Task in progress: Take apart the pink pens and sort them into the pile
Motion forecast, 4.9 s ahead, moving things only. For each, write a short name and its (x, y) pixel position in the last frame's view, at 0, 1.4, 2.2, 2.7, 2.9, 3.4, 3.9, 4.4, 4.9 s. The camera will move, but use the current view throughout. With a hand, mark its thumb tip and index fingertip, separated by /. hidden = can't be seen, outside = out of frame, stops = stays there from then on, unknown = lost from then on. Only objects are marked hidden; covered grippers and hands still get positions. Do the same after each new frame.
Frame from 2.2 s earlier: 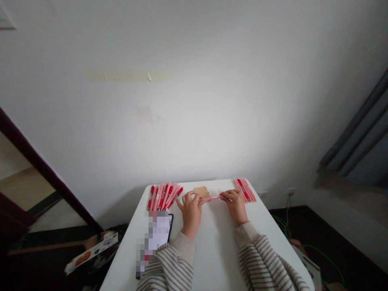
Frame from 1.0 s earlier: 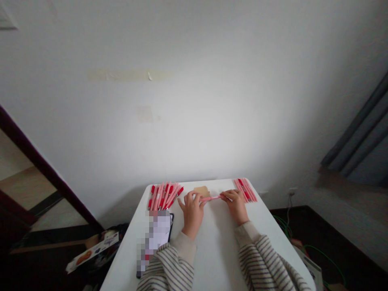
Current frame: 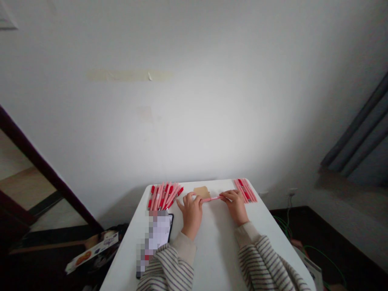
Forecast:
white pen ink refill: hidden hidden (210, 194) (207, 195) (202, 193) (204, 194) (205, 195) (203, 195) (201, 193)

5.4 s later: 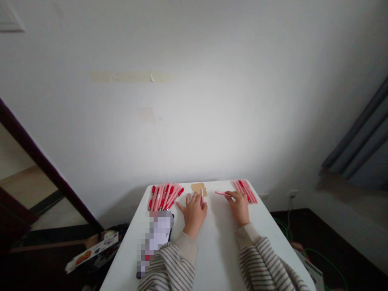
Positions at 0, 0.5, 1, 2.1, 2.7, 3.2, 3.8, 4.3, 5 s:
pink pen barrel with red end: (222, 194) (219, 198) (216, 200) (216, 201) (220, 197) (220, 197) (220, 198) (218, 201) (222, 197)
left hand: (203, 203)/(203, 196) (205, 203)/(205, 195) (208, 205)/(209, 202) (208, 204)/(209, 203) (207, 201)/(206, 202) (207, 202)/(207, 203) (208, 204)/(208, 200) (211, 205)/(211, 203) (210, 203)/(210, 202)
right hand: (227, 192)/(225, 193) (223, 194)/(221, 195) (221, 198)/(218, 197) (220, 201)/(217, 199) (224, 196)/(222, 196) (225, 196)/(222, 196) (225, 196)/(222, 196) (222, 199)/(219, 198) (226, 196)/(224, 195)

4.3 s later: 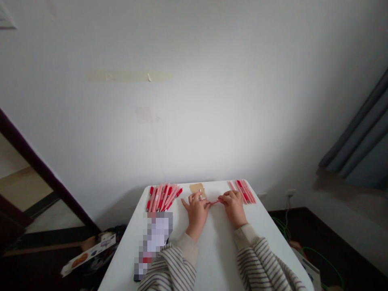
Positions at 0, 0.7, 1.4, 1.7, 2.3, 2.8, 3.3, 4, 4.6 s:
left hand: (209, 206)/(210, 203) (208, 203)/(209, 202) (209, 203)/(209, 203) (209, 203)/(209, 202) (201, 201)/(200, 199) (200, 200)/(200, 201) (201, 201)/(200, 201) (202, 203)/(199, 203) (199, 200)/(199, 200)
right hand: (221, 199)/(218, 198) (225, 196)/(222, 195) (224, 196)/(222, 196) (223, 197)/(221, 196) (221, 200)/(217, 200) (218, 201)/(212, 197) (217, 201)/(210, 195) (220, 201)/(215, 195) (221, 200)/(215, 192)

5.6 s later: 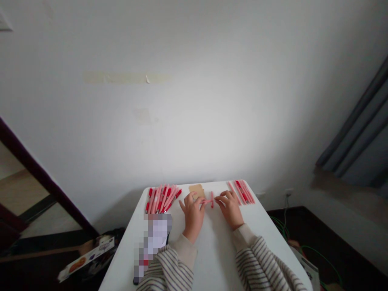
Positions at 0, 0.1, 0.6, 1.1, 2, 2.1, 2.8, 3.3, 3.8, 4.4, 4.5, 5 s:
pink pen front grip section: (205, 203) (205, 203) (200, 197) (199, 197) (191, 199) (191, 199) hidden hidden hidden hidden hidden hidden
white pen ink refill: (211, 200) (211, 201) (213, 197) (216, 195) (215, 194) (215, 194) (214, 197) (210, 200) (210, 200) (214, 197) stops
left hand: (205, 203)/(206, 201) (204, 203)/(205, 200) (198, 199)/(198, 198) (196, 198)/(196, 197) (190, 200)/(187, 202) (190, 200)/(187, 202) (197, 201)/(195, 196) (202, 202)/(202, 200) (201, 201)/(202, 200) (196, 202)/(196, 202) stops

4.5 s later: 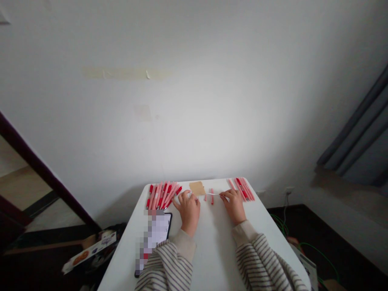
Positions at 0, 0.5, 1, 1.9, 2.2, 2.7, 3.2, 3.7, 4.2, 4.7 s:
white pen ink refill: (214, 194) (214, 195) (214, 195) (209, 198) (209, 197) (202, 193) stops
left hand: (195, 200)/(196, 198) (194, 201)/(195, 197) (194, 201)/(194, 197) (204, 200)/(204, 197) (203, 200)/(204, 198) (197, 198)/(198, 197) (199, 203)/(198, 199) (199, 204)/(198, 200) (200, 205)/(195, 195) (199, 207)/(193, 195)

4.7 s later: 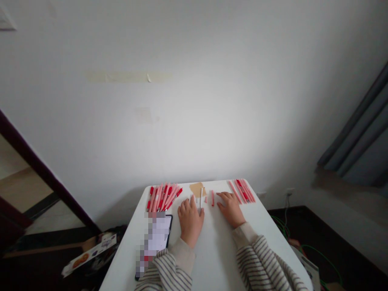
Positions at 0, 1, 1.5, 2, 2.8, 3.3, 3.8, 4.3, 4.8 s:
small pink pen clicker piece: (206, 200) (208, 199) (208, 198) (208, 197) (217, 194) (218, 194) (217, 193) (214, 196) (213, 196)
left hand: (200, 209)/(194, 197) (201, 209)/(195, 196) (201, 208)/(195, 196) (201, 208)/(195, 196) (206, 201)/(205, 197) stops
right hand: (220, 203)/(216, 193) (213, 203)/(207, 198) (212, 202)/(206, 198) (212, 200)/(207, 198) (218, 195)/(217, 195) (219, 195)/(217, 194) (221, 195)/(216, 192) (216, 197)/(212, 196) (216, 197)/(212, 197)

